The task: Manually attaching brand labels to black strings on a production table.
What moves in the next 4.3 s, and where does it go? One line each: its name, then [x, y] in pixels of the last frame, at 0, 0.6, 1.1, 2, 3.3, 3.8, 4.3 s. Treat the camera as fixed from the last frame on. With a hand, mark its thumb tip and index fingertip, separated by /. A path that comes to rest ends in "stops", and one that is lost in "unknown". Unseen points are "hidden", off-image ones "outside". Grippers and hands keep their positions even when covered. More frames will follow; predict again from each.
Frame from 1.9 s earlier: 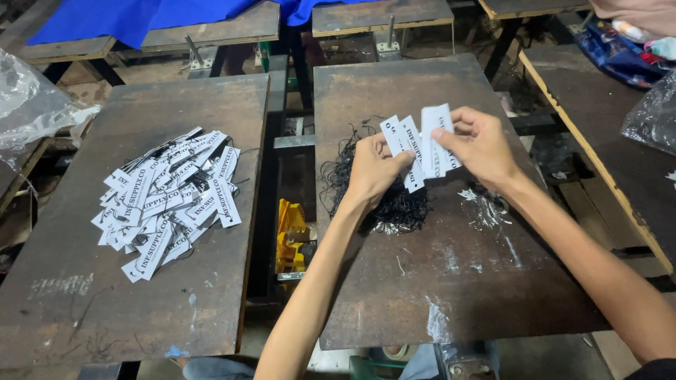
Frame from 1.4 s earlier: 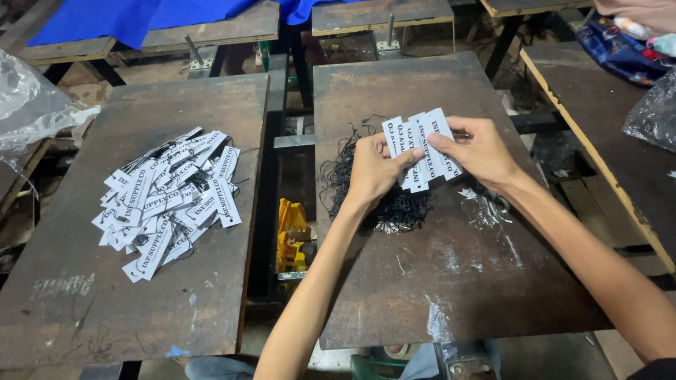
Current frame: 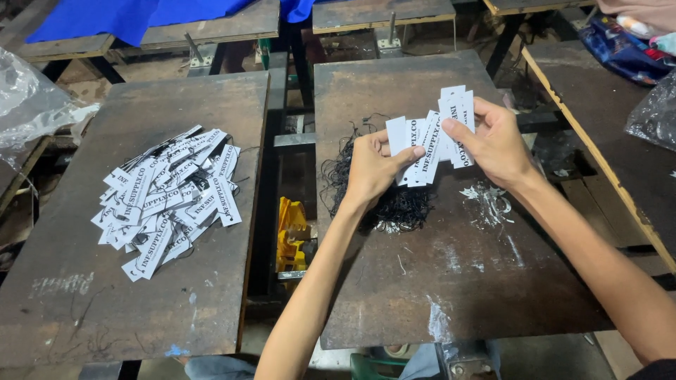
left hand: [423, 150]/[414, 141] [423, 151]/[416, 135] [404, 140]/[378, 116] [414, 148]/[421, 130] [425, 157]/[414, 142] [420, 151]/[415, 144] [417, 147]/[416, 146]

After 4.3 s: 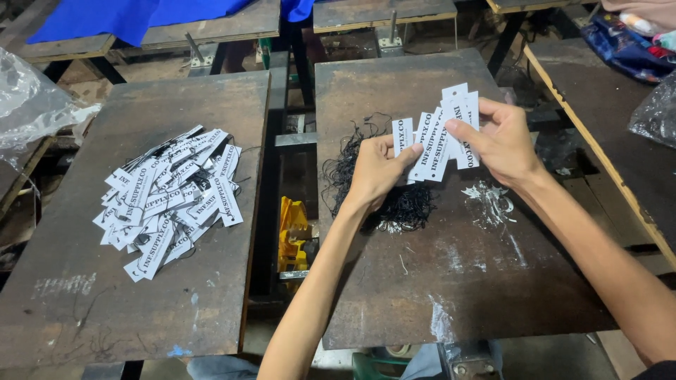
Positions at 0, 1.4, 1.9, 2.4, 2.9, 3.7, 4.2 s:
stack of white brand labels: [437, 135] [423, 155] [423, 143] [421, 150] [398, 123] [411, 120] [427, 129]
left hand: [419, 146]/[418, 145] [421, 171]/[420, 135] [427, 139]/[383, 115] [425, 145]/[421, 110] [391, 113]/[363, 83] [430, 131]/[408, 96] [435, 143]/[418, 112]
right hand: [441, 123]/[446, 105] [456, 152]/[438, 144] [415, 152]/[408, 145] [422, 148]/[413, 164] [435, 149]/[425, 118] [434, 142]/[430, 119] [438, 154]/[435, 119]

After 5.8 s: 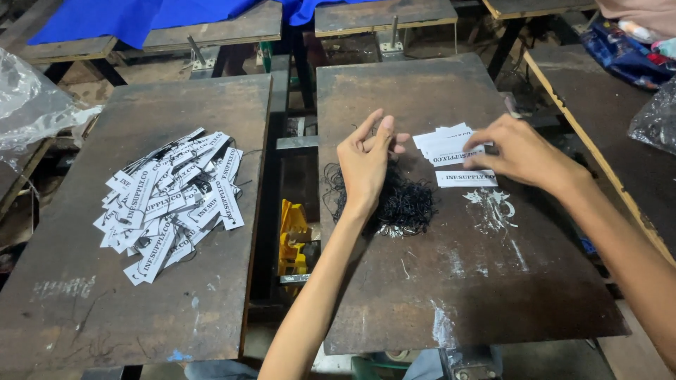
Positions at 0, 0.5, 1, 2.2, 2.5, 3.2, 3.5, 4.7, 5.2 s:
bunch of white brand labels: [447, 145] [447, 150] [439, 134] [425, 135] [418, 136] [424, 136] [417, 137] [396, 133] [381, 129]
few white brand labels: hidden hidden hidden hidden hidden hidden hidden [431, 152] [467, 164]
left hand: [391, 118]/[379, 107] [387, 117]/[382, 114] [428, 151]/[391, 123] [420, 148]/[427, 140] [417, 157]/[416, 140] [419, 145]/[416, 147] [419, 154]/[411, 148] [413, 152]/[402, 148] [395, 142]/[393, 134]
right hand: [469, 170]/[465, 156] [464, 157]/[462, 146] [431, 136]/[430, 125] [438, 131]/[447, 118] [443, 130]/[445, 120] [447, 133]/[451, 118] [447, 136]/[449, 114] [446, 142]/[443, 130] [488, 156]/[488, 151]

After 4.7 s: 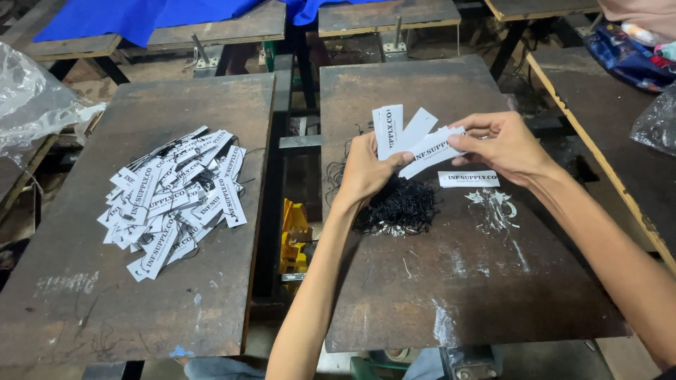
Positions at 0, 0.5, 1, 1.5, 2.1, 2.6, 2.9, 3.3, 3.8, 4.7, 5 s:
bunch of white brand labels: [399, 131] [384, 127] [389, 131] [406, 138] [410, 141] [405, 137] [398, 137] [406, 142] [412, 137] [414, 135] [390, 135]
few white brand labels: [433, 151] [468, 164] [470, 173] [457, 182] stops
few white brand labels: hidden hidden hidden hidden hidden hidden hidden hidden [428, 134] [440, 129] [458, 140]
left hand: [415, 151]/[404, 147] [397, 142]/[395, 133] [402, 137]/[405, 132] [416, 153]/[419, 136] [416, 151]/[410, 144] [415, 143]/[413, 140] [408, 146]/[401, 142] [423, 149]/[413, 146] [423, 157]/[418, 149] [427, 155]/[420, 147] [408, 150]/[408, 144]
right hand: [448, 142]/[445, 130] [490, 157]/[489, 151] [489, 163]/[488, 164] [445, 144]/[442, 128] [432, 147]/[429, 128] [438, 148]/[437, 148] [430, 157]/[421, 163] [424, 149]/[428, 127] [428, 135]/[436, 119] [433, 137]/[440, 111] [459, 142]/[461, 105]

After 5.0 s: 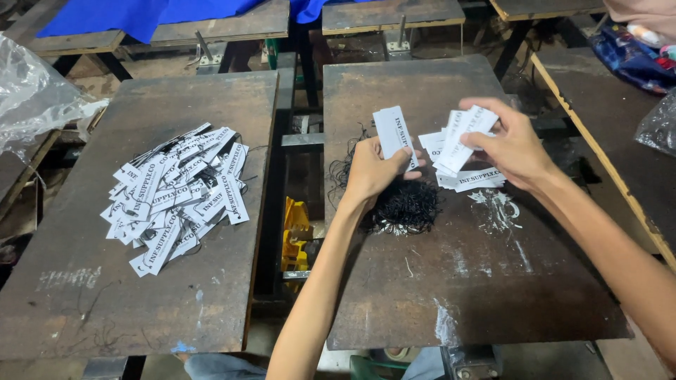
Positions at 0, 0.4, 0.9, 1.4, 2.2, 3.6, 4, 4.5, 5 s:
bunch of white brand labels: [394, 134] [398, 135] [412, 140] [411, 139] [415, 138] [395, 133] [394, 129] [388, 126] [399, 133]
few white brand labels: [463, 139] [473, 162] [461, 176] [461, 176] [461, 176] [461, 176] hidden hidden hidden
few white brand labels: hidden hidden hidden hidden hidden [448, 124] [433, 157] [422, 153] [441, 155]
left hand: [412, 149]/[411, 143] [409, 151]/[415, 135] [420, 160]/[424, 144] [429, 155]/[423, 146] [428, 149]/[424, 141] [423, 150]/[419, 147] [422, 143]/[417, 143] [420, 143]/[412, 142] [420, 150]/[408, 144]
right hand: [463, 141]/[465, 104] [477, 161]/[484, 138] [464, 143]/[463, 128] [450, 128]/[448, 119] [446, 139]/[435, 144] [450, 130]/[459, 111] [444, 167]/[438, 166] [452, 143]/[453, 122] [437, 156]/[441, 126]

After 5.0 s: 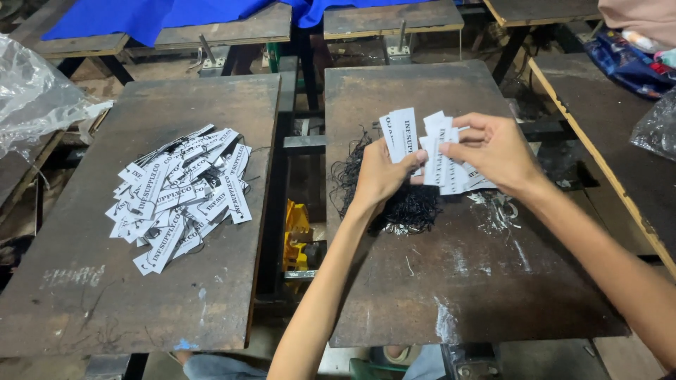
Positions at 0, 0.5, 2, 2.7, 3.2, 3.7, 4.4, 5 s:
bunch of white brand labels: [400, 134] [391, 135] [422, 145] [421, 143] [407, 134] [408, 139] [433, 138] [436, 138]
few white brand labels: [444, 153] [466, 166] [475, 171] stops
left hand: [421, 151]/[409, 145] [395, 148]/[388, 140] [420, 143]/[431, 157] [401, 123]/[427, 153] [409, 141]/[410, 133] [425, 151]/[421, 171] [430, 161]/[425, 152] [427, 160]/[420, 152]
right hand: [438, 156]/[442, 128] [479, 164]/[454, 156] [434, 141]/[429, 127] [447, 140]/[448, 136] [453, 154]/[451, 124] [430, 157]/[430, 106] [436, 135]/[440, 125] [453, 134]/[453, 121]

